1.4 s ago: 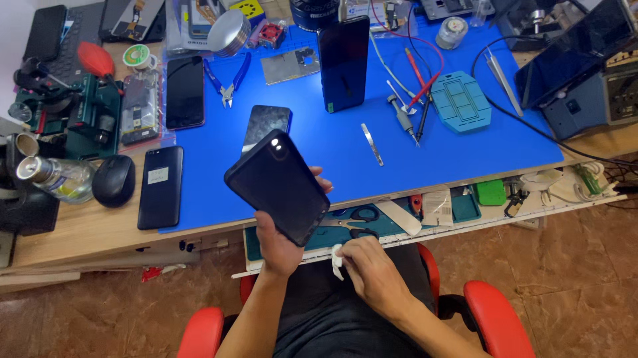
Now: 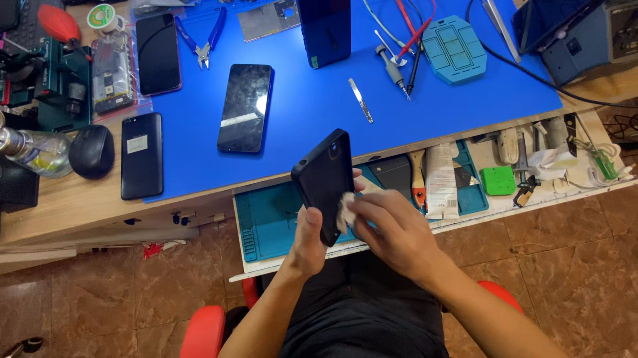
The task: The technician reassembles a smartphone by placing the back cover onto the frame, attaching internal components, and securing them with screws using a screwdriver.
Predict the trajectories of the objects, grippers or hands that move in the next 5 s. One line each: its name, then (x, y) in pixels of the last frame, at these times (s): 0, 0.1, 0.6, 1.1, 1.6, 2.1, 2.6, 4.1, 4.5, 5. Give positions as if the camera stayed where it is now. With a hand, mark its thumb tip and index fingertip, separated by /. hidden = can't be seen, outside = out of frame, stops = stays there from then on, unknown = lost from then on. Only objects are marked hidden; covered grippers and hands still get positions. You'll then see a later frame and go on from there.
black phone case: (324, 185) (313, 190) (326, 188) (338, 207) (325, 219) (325, 214) (343, 190) (305, 213) (293, 205) (295, 205)
crumpled white tissue: (346, 211) (336, 211) (351, 192) (371, 169) (371, 169) (371, 169) (371, 169) (294, 160) (297, 156) (317, 168)
left hand: (306, 209)/(350, 176) (299, 216)/(342, 174) (355, 204)/(303, 146) (370, 262)/(351, 170) (341, 253)/(288, 145) (272, 206)/(252, 161) (234, 210)/(246, 129) (262, 177)/(292, 141) (271, 186)/(294, 138) (262, 188)/(289, 133)
right hand: (353, 215)/(349, 203) (342, 209)/(335, 198) (360, 189)/(354, 181) (402, 171)/(390, 157) (358, 252)/(349, 219) (348, 241)/(340, 215) (390, 205)/(360, 195) (295, 176)/(288, 166) (303, 161)/(296, 149) (312, 165)/(305, 144)

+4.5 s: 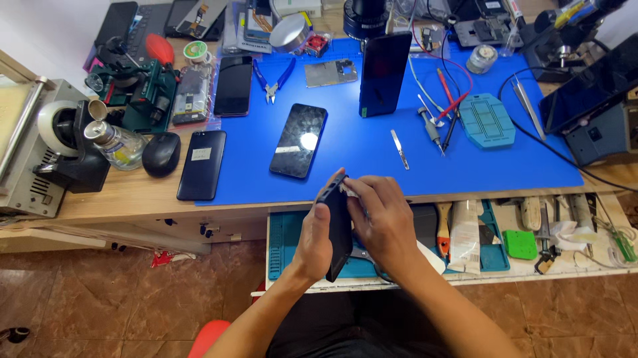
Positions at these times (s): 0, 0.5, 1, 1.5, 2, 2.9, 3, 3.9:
black phone case: (337, 227) (340, 227) (321, 226) (325, 236) (328, 232) (310, 187) (312, 195) (361, 250)
crumpled white tissue: (346, 186) (362, 199) (317, 201) (316, 216) (325, 196) (323, 244) (322, 249) (383, 220)
left hand: (324, 207)/(345, 171) (317, 206)/(342, 165) (288, 203)/(322, 166) (294, 204)/(337, 171) (318, 216)/(329, 169) (300, 209)/(340, 188) (306, 216)/(343, 194) (350, 273)/(376, 210)
right hand: (351, 191)/(348, 179) (359, 196)/(357, 176) (317, 215)/(317, 197) (322, 220)/(318, 214) (337, 203)/(332, 195) (328, 245)/(316, 246) (336, 242)/(322, 239) (375, 281)/(387, 258)

